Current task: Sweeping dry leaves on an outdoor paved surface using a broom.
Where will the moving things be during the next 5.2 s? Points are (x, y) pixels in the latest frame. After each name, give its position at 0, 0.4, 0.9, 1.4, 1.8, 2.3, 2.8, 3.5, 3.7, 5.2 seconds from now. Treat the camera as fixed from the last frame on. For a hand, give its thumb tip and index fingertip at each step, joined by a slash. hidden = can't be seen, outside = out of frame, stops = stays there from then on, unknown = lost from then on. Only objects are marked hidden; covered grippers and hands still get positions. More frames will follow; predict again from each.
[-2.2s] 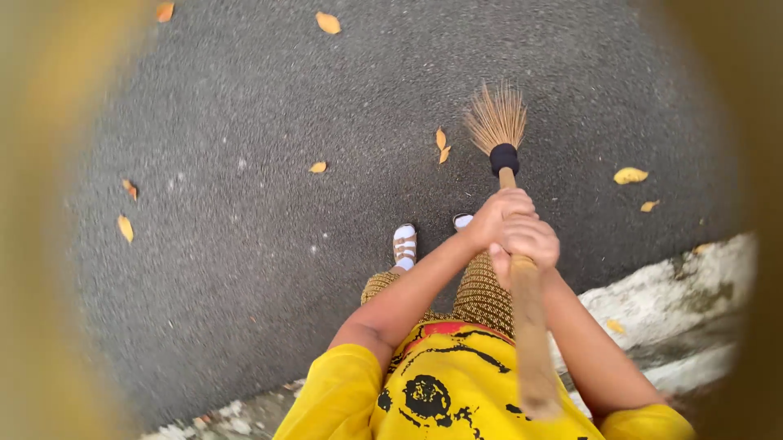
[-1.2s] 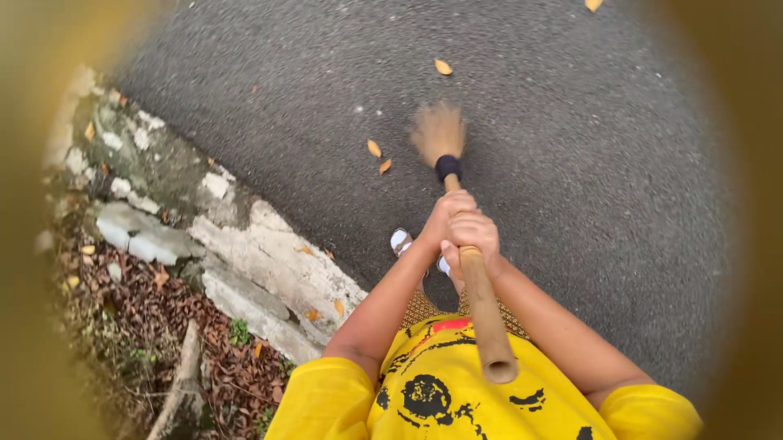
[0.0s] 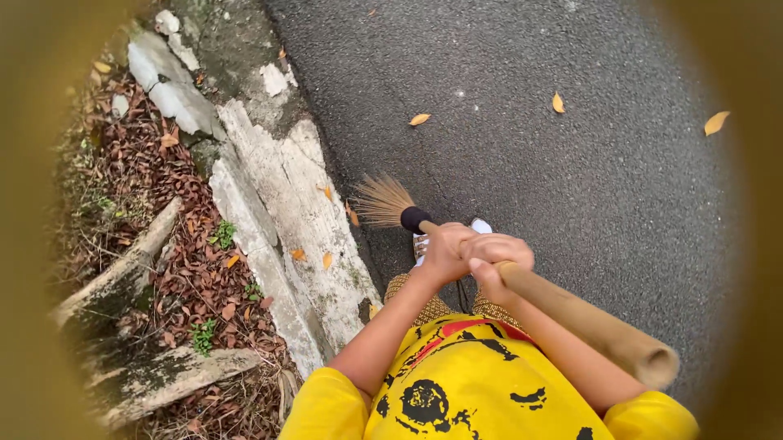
stick broom with bamboo handle: (442, 236) (460, 199) (429, 219) (476, 128) (415, 171) (381, 180) (378, 209) (489, 204) (605, 193) (650, 165)
slim yellow-orange leaf: (420, 119) (420, 119) (420, 119) (420, 119) (365, 132) (330, 196) stops
small orange-tan leaf: (352, 215) (330, 237) stops
left hand: (483, 253)/(476, 246) (489, 219)/(475, 214) (477, 231)/(463, 228) (495, 144)/(483, 147) (448, 182)/(435, 185) (415, 191)/(405, 193) (434, 224)/(421, 223) (516, 223)/(504, 220) (619, 220)/(599, 218) (653, 195)/(641, 194)
right hand: (471, 259)/(481, 271) (453, 243)/(462, 249) (450, 235)/(462, 247) (463, 162)/(481, 165) (427, 198)/(437, 197) (369, 218)/(384, 217) (394, 243)/(407, 250) (515, 231)/(527, 238) (643, 239)/(657, 250) (702, 193)/(719, 200)

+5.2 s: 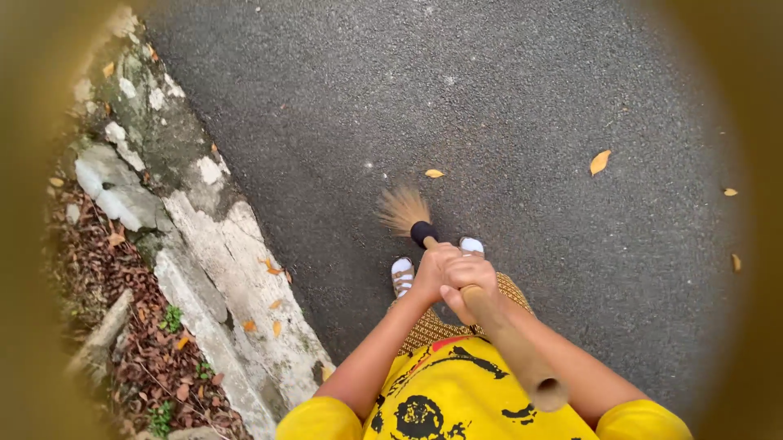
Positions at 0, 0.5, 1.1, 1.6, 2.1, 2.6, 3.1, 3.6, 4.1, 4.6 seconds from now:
stick broom with bamboo handle: (438, 253) (501, 200) (424, 266) (394, 274) (459, 256) (472, 254) (584, 252) (638, 235) outside (710, 185)
small yellow leaf: (434, 174) (434, 174) (348, 280) (359, 273) stops
long yellow-orange leaf: (599, 161) (599, 161) (599, 161) (599, 161) (599, 161) (599, 161) (599, 161) (599, 161) (599, 161) (502, 171)
left hand: (468, 269)/(458, 269) (524, 222)/(509, 218) (472, 273)/(461, 272) (423, 277)/(415, 282) (502, 267)/(490, 266) (498, 264)/(487, 264) (601, 288)/(589, 281) (654, 263)/(646, 258) outside/(782, 234) (716, 231)/(703, 218)
right hand: (445, 290)/(460, 293) (497, 246)/(515, 250) (448, 296)/(464, 304) (388, 317)/(403, 314) (485, 298)/(499, 305) (481, 286)/(501, 287) (595, 311)/(604, 322) (688, 262)/(698, 269) outside outside

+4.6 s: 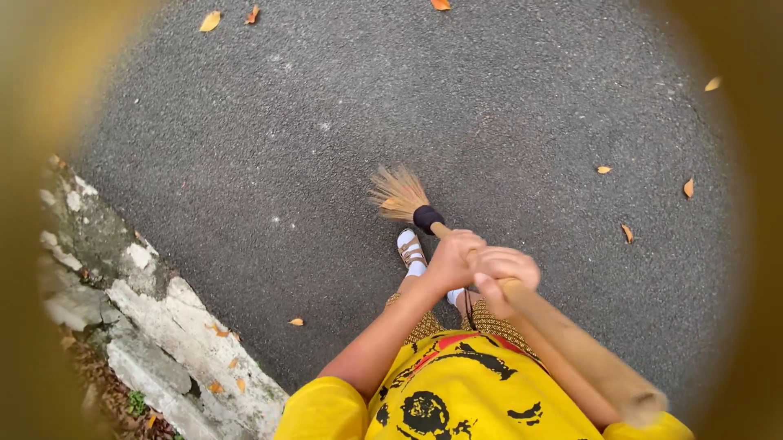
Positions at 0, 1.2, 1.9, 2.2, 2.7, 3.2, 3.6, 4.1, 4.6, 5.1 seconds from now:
stick broom with bamboo handle: (453, 241) (440, 129) (512, 7) outside outside outside outside outside outside outside
long yellow-orange leaf: (389, 203) (311, 250) stops
red-orange leaf with pale underside: (440, 4) (440, 4) (440, 4) (440, 4) (440, 4) (414, 32) (348, 100) (349, 119) stops
left hand: (487, 268)/(476, 259) (468, 154)/(458, 155) (546, 42)/(537, 40) (494, 22)/(486, 29) outside outside outside outside outside outside
right hand: (480, 274)/(483, 279) (433, 162)/(451, 169) (544, 5)/(561, 11) outside outside outside outside outside outside outside

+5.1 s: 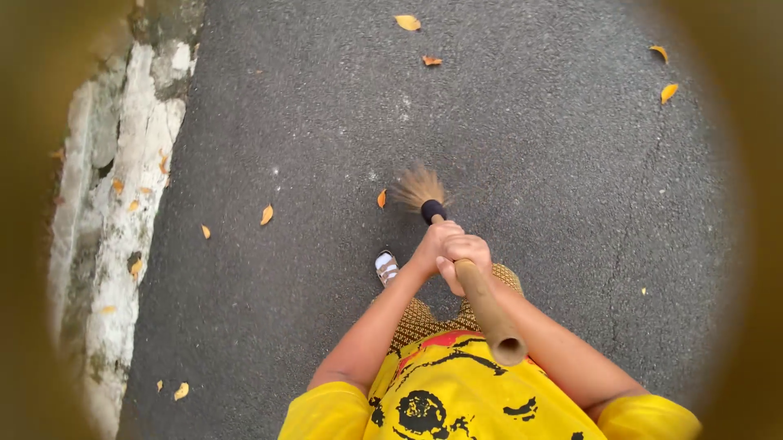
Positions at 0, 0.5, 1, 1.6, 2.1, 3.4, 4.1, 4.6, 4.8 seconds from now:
stick broom with bamboo handle: (444, 230) (416, 241) (334, 247) (420, 161) (377, 110) outside outside outside outside
red-orange leaf with pale underside: (382, 198) (382, 198) (275, 221) (293, 199) stops
curled brown leaf: (431, 60) (431, 60) (431, 60) (431, 60) (431, 60) (397, 11) outside (287, 40) (300, 66)
left hand: (465, 251)/(454, 249) (444, 271)/(432, 265) (377, 266)/(370, 261) (443, 183)/(433, 182) (416, 151)/(406, 145) (441, 40)/(433, 43) outside (352, 18)/(343, 11) outside
right hand: (442, 260)/(459, 266) (394, 281)/(405, 294) (325, 272)/(332, 278) (397, 185)/(409, 192) (372, 126)/(376, 137) outside outside outside outside

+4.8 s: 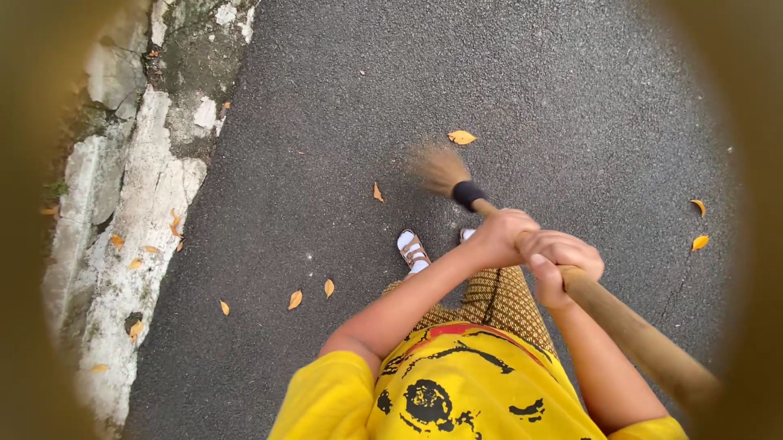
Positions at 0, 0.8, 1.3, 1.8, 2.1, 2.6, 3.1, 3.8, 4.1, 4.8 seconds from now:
stick broom with bamboo handle: (498, 220) (429, 178) (424, 173) (347, 207) (330, 230) (245, 288) (237, 268) (239, 330) (160, 323) (215, 307)
red-orange leaf with pale underside: (329, 287) (329, 287) (329, 287) (329, 287) (329, 287) (329, 287) (329, 287) (324, 287) (248, 274) (240, 261)
broad yellow leaf: (461, 137) (461, 137) (461, 137) (461, 137) (461, 137) (211, 275) (216, 264) (215, 298) (215, 298) (209, 304)
curled brown leaf: (378, 192) (378, 192) (378, 192) (378, 192) (378, 192) (259, 316) (295, 298) stops
left hand: (535, 252)/(529, 243) (471, 194)/(460, 192) (455, 184)/(446, 185) (407, 209)/(396, 206) (368, 229)/(363, 228) (298, 262)/(288, 266) (267, 245)/(270, 252) (247, 301)/(251, 302) (187, 280)/(188, 280) (237, 277)/(238, 282)
right hand: (535, 254)/(545, 271) (474, 186)/(487, 196) (411, 206)/(425, 209) (366, 231)/(381, 235) (325, 266)/(333, 265) (247, 307)/(258, 305) (238, 284)/(243, 277) (237, 333)/(236, 330) (154, 346)/(155, 339) (213, 321)/(210, 319)

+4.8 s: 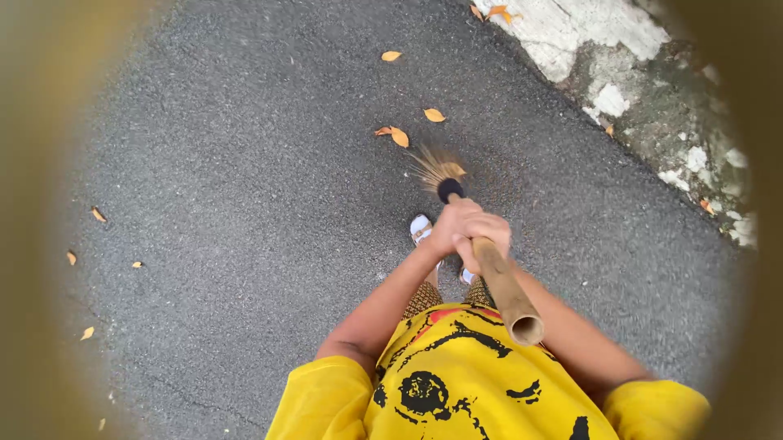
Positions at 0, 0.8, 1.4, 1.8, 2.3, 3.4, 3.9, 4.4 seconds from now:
stick broom with bamboo handle: (462, 211) (468, 122) (471, 96) (550, 37) (489, 51) (464, 11) outside outside
long yellow-orange leaf: (399, 137) (382, 97) (391, 59) (391, 59) (391, 59) (386, 13) outside hidden
broad yellow leaf: (453, 169) (463, 120) (472, 76) (521, 59) (569, 57) stops
curled brown leaf: (383, 131) (383, 131) (383, 131) (383, 131) (383, 131) outside outside outside
left hand: (482, 232)/(475, 228) (501, 133)/(496, 130) (506, 103)/(497, 107) (588, 55)/(582, 49) (529, 69)/(516, 71) (496, 21)/(487, 28) outside outside/(456, 7)
right hand: (461, 238)/(465, 236) (492, 130)/(495, 133) (512, 93)/(526, 96) (575, 32)/(584, 40) (534, 39)/(549, 44) outside outside outside

